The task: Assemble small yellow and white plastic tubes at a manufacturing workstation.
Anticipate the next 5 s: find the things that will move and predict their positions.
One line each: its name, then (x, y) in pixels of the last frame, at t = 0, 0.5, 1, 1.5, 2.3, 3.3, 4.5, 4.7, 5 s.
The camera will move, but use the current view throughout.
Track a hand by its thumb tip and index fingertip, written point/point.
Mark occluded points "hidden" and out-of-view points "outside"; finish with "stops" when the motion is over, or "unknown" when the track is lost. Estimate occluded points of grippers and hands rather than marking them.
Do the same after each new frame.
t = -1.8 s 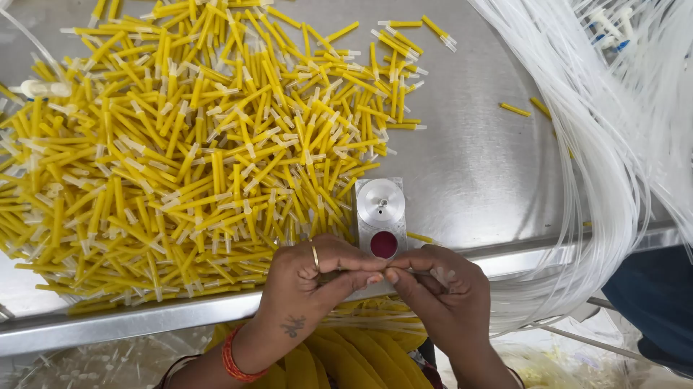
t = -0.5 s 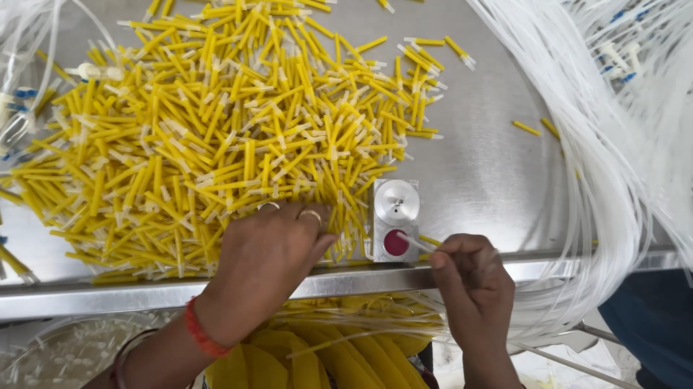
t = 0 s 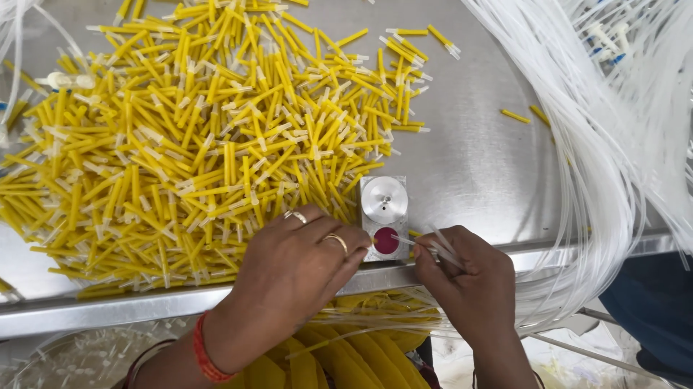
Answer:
bunch of clear plastic tubes: (439, 250) (436, 246) (442, 267) (439, 265) (431, 266) (429, 249) (441, 264) stops
yellow tube with clear connector: (364, 244) (375, 236) (370, 260) (370, 265) (371, 266) hidden hidden hidden hidden
yellow tube with clear connector: hidden hidden hidden hidden hidden (348, 233) (361, 258) (364, 264) (364, 266)
left hand: (361, 254)/(357, 247) (376, 243)/(372, 239) (372, 271)/(380, 253) (376, 274)/(381, 259) (375, 274)/(377, 260) (351, 239)/(345, 228) (367, 268)/(375, 251) (367, 271)/(377, 259) (372, 271)/(378, 258)
right hand: (419, 251)/(423, 244) (416, 254)/(419, 249) (407, 272)/(407, 264) (405, 272)/(407, 264) (399, 271)/(398, 259) (419, 252)/(423, 241) (405, 271)/(404, 261) stops

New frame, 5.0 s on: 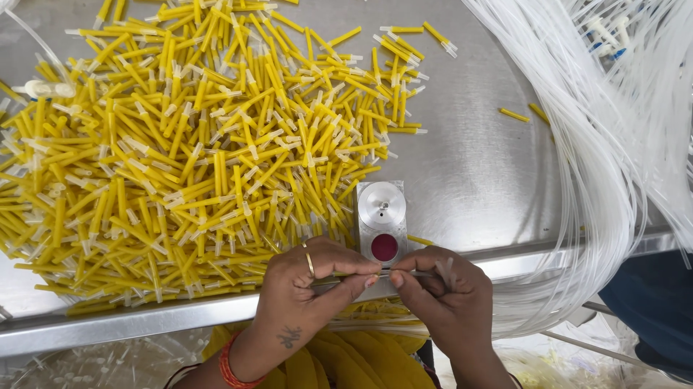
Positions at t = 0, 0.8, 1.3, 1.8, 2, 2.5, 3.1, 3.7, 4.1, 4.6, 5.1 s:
bunch of clear plastic tubes: (439, 272) (432, 276) (426, 285) (459, 246) (424, 248) (426, 245) (426, 246) (421, 247) (436, 259) (436, 259) (433, 266)
yellow tube with clear connector: hidden hidden hidden hidden hidden hidden (279, 215) (337, 239) (362, 249) (366, 263) (371, 273)
left hand: (368, 280)/(374, 267) (372, 282)/(374, 267) (369, 289)/(371, 274) (295, 265)/(306, 259) (296, 254)/(298, 251) (233, 179)/(221, 169) (267, 220)/(256, 205) (363, 245)/(365, 242) (358, 257)/(378, 242) (373, 274)/(381, 261) (380, 275)/(385, 263)
right hand: (399, 278)/(401, 268) (402, 277)/(401, 266) (395, 276)/(393, 271) (436, 249)/(435, 247) (424, 252)/(426, 243) (419, 249)/(421, 242) (418, 250)/(421, 242) (404, 250)/(415, 244) (417, 265)/(421, 260) (407, 268)/(407, 260) (402, 279)/(405, 275)

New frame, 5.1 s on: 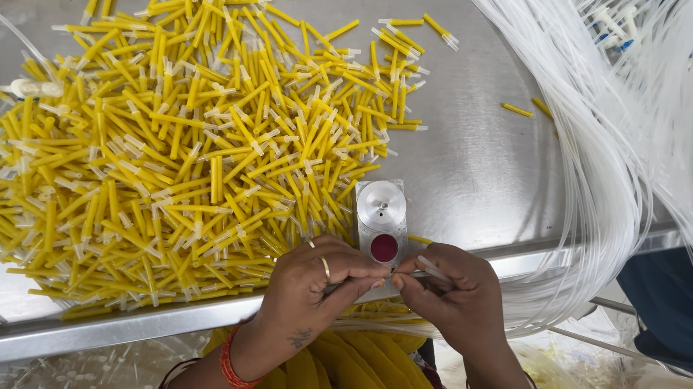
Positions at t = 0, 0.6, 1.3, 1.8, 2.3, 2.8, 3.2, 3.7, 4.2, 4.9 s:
bunch of clear plastic tubes: (431, 270) (428, 283) (424, 284) (433, 251) (431, 259) (465, 257) (430, 272) stops
yellow tube with clear connector: hidden hidden hidden hidden (372, 248) (367, 257) (365, 266) (365, 268) (368, 273) (375, 275)
left hand: (378, 281)/(382, 269) (373, 288)/(377, 270) (373, 288)/(376, 276) (263, 218)/(258, 208) (372, 255)/(380, 236) (359, 267)/(356, 259) (369, 277)/(377, 258) (367, 278)/(374, 265) (376, 283)/(382, 268) (381, 284)/(387, 268)
right hand: (400, 283)/(403, 279) (391, 284)/(394, 272) (395, 281)/(392, 269) (446, 252)/(441, 241) (417, 262)/(425, 255) (436, 253)/(432, 250) (413, 277)/(415, 268) (414, 277)/(416, 271) (411, 276)/(413, 269) (407, 280)/(409, 271)

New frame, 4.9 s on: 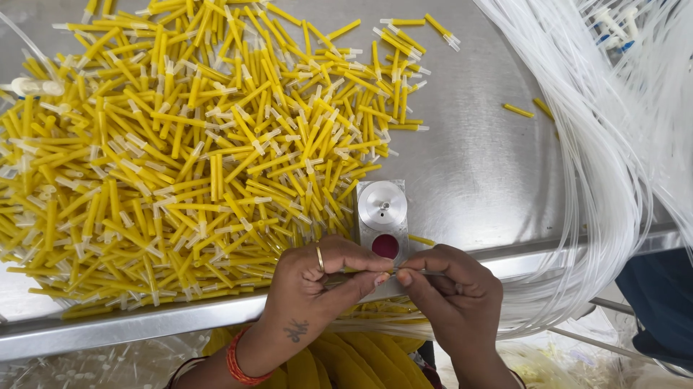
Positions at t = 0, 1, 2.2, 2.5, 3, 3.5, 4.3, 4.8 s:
bunch of clear plastic tubes: (427, 273) (434, 288) (419, 250) (413, 248) (444, 241) (415, 253) (415, 245) (414, 247)
plain yellow tube: hidden hidden (371, 243) (372, 242) (327, 281) (516, 185) stops
left hand: (379, 281)/(385, 264) (379, 282)/(380, 270) (351, 256)/(376, 236) (368, 257)/(367, 243) (334, 290)/(340, 268) (472, 158)/(476, 142) (292, 253)/(283, 256) (294, 256)/(279, 256)
right hand: (405, 277)/(407, 268) (397, 271)/(391, 260) (418, 253)/(423, 246) (409, 255)/(414, 244) (446, 241)/(450, 236) (413, 251)/(418, 249) (418, 245)/(421, 243) (420, 246)/(425, 243)

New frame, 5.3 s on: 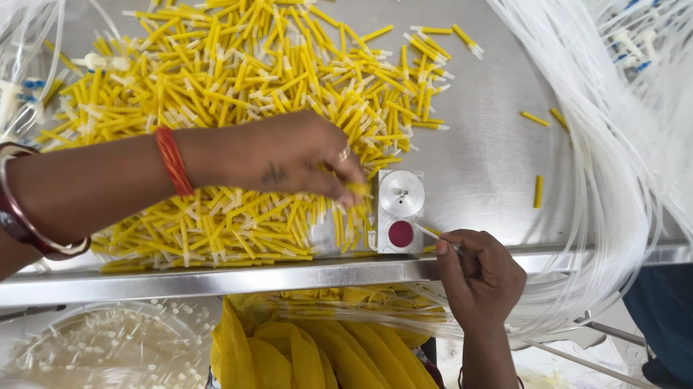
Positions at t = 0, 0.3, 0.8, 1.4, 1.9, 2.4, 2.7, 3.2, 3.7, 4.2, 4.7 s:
bunch of clear plastic tubes: (442, 240) (444, 239) (438, 250) (438, 244) (445, 237) (445, 241) (445, 250) (446, 259) (444, 262) (443, 260) (439, 243)
plain yellow tube: (357, 189) (399, 127) (525, 170) (511, 158) stops
thin plain yellow tube: hidden (417, 160) (523, 185) (508, 185) stops
yellow tube with clear connector: hidden hidden hidden hidden (384, 219) (407, 227) (391, 237) (391, 252) (393, 257) (392, 254) (405, 235)
left hand: (345, 207)/(358, 200) (399, 161)/(379, 157) (510, 179)/(516, 180) (549, 109)/(583, 87) (374, 232)/(385, 209) (391, 230)/(395, 223) (381, 246)/(401, 228) (397, 263)/(406, 249) (405, 264)/(410, 248) (402, 263)/(408, 247) (397, 245)/(407, 234)
right hand: (445, 239)/(449, 236) (448, 240)/(452, 238) (438, 252)/(444, 248) (438, 247)/(444, 241) (442, 240)/(446, 231) (433, 241)/(441, 232) (444, 255)/(446, 246) (428, 264)/(432, 258) (426, 262)/(433, 261) (422, 260)/(424, 251) (421, 240)/(417, 232)

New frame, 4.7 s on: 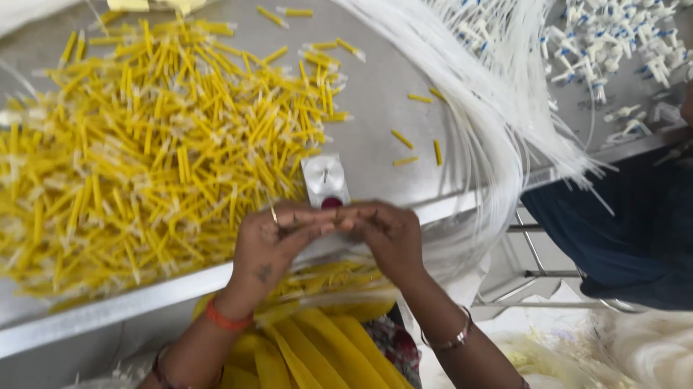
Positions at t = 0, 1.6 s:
left hand: (323, 228)/(330, 216) (279, 332)/(281, 318)
right hand: (347, 222)/(343, 216) (435, 267)/(450, 252)

